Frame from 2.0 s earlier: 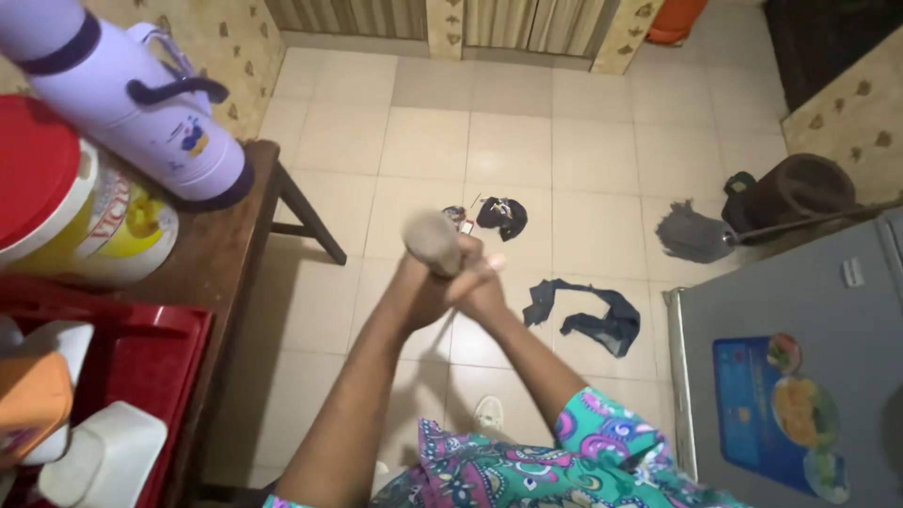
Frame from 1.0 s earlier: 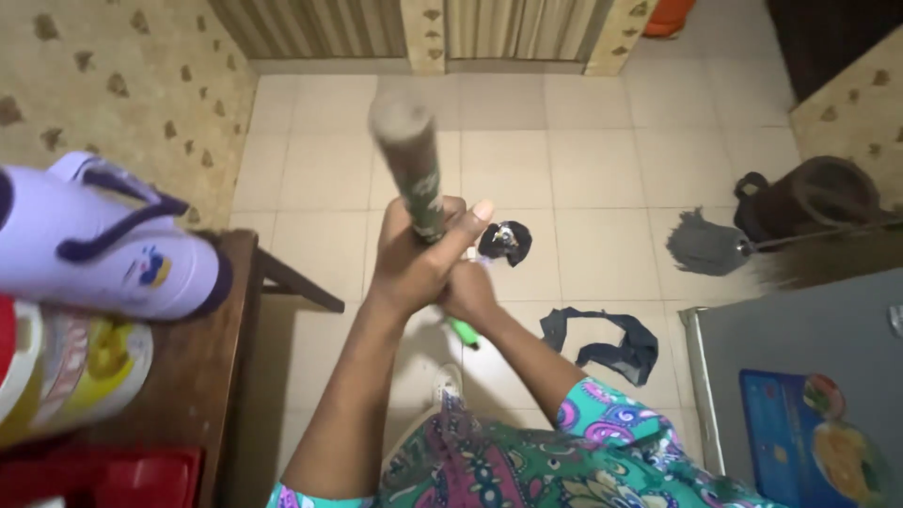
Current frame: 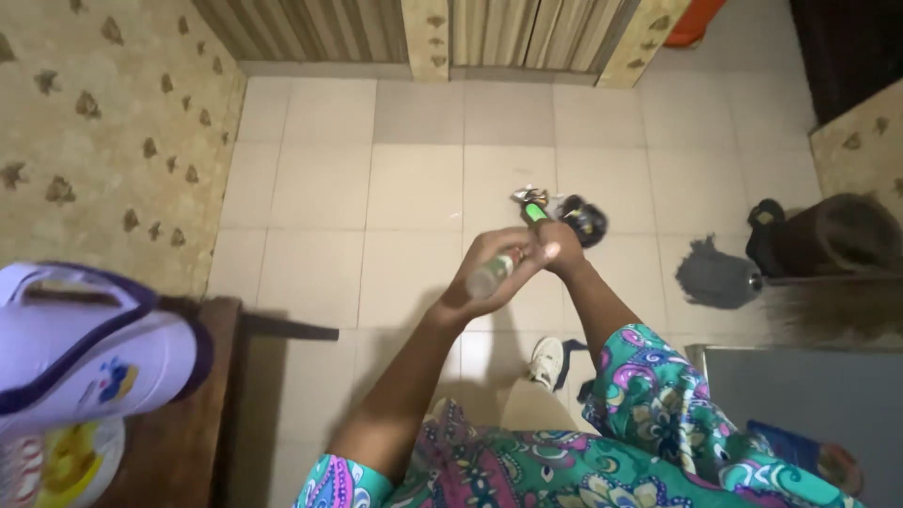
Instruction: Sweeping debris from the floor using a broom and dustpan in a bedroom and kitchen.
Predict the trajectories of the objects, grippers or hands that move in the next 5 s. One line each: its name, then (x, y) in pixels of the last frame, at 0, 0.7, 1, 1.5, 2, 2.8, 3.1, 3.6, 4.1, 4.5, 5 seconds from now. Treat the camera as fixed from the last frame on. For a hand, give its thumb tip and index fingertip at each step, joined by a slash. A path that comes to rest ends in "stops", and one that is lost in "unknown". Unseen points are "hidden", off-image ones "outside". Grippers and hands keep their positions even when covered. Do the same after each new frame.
broom with green floral handle: (525, 251) (638, 185) (672, 156) (605, 30) outside outside outside outside outside outside outside
left hand: (546, 252)/(539, 253) (747, 111)/(706, 141) (752, 111)/(710, 137) outside outside outside outside outside outside outside outside
right hand: (518, 246)/(524, 237) (590, 215)/(582, 190) (631, 171)/(630, 169) (568, 61)/(570, 52) (501, 50)/(505, 37) (573, 6)/(577, 2) outside (704, 4)/(704, 3) (739, 49)/(738, 43) outside outside

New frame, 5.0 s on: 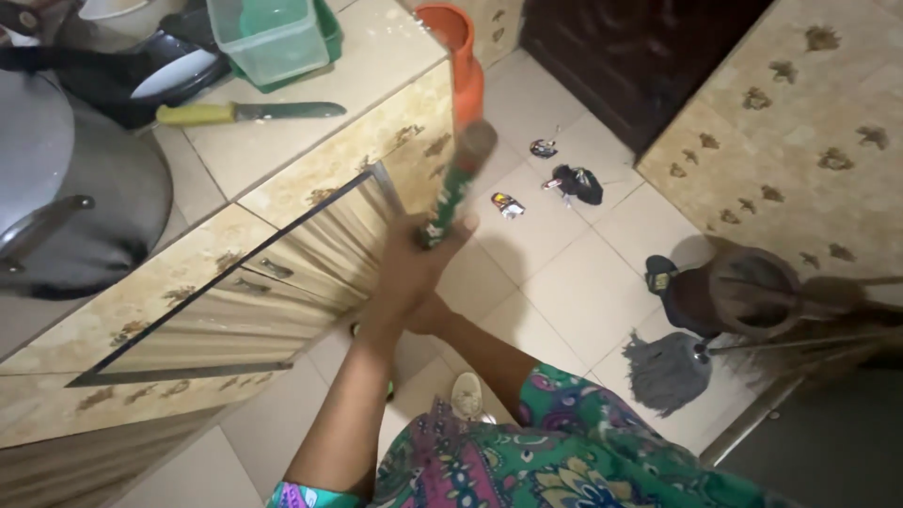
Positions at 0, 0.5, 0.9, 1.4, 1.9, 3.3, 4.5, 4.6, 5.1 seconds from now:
broom with green floral handle: (412, 289) (482, 205) (531, 198) (623, 169) (603, 162) (625, 185) (617, 189) (611, 201) (561, 199)
left hand: (474, 228)/(454, 252) (509, 157)/(487, 187) (617, 105)/(581, 144) (689, 120)/(673, 150) (693, 64)/(676, 94) (696, 142)/(655, 151) (690, 151)/(655, 156) (689, 163)/(650, 155) (631, 145)/(592, 137)
right hand: (388, 302)/(386, 270) (462, 233)/(458, 206) (504, 246)/(496, 230) (601, 192)/(598, 186) (566, 205)/(560, 199) (594, 213)/(606, 217) (595, 207)/(604, 218) (575, 224)/(586, 228) (532, 235)/(546, 240)

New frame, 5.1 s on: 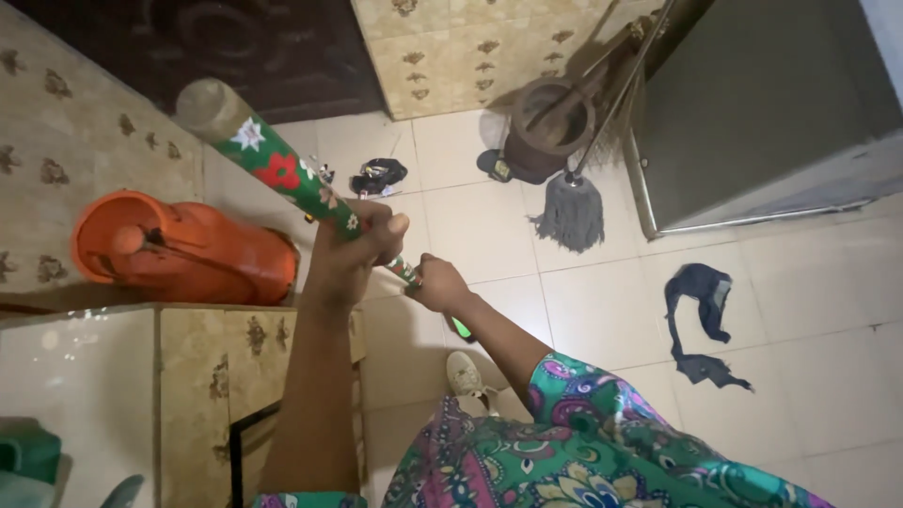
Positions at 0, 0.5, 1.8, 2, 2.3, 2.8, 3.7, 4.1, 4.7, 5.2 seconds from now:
broom with green floral handle: (399, 268) (424, 265) (412, 211) (425, 242) (417, 217) (421, 206) (449, 79) outside outside outside
left hand: (402, 221)/(367, 249) (449, 237)/(402, 249) (409, 157)/(376, 199) (423, 180)/(406, 217) (460, 187)/(429, 211) (432, 139)/(410, 179) outside outside outside outside
right hand: (410, 290)/(422, 278) (423, 301)/(423, 289) (436, 249)/(451, 234) (447, 288)/(456, 270) (393, 219)/(394, 189) (426, 246)/(440, 238) (443, 132)/(455, 130) (464, 65)/(467, 45) outside outside

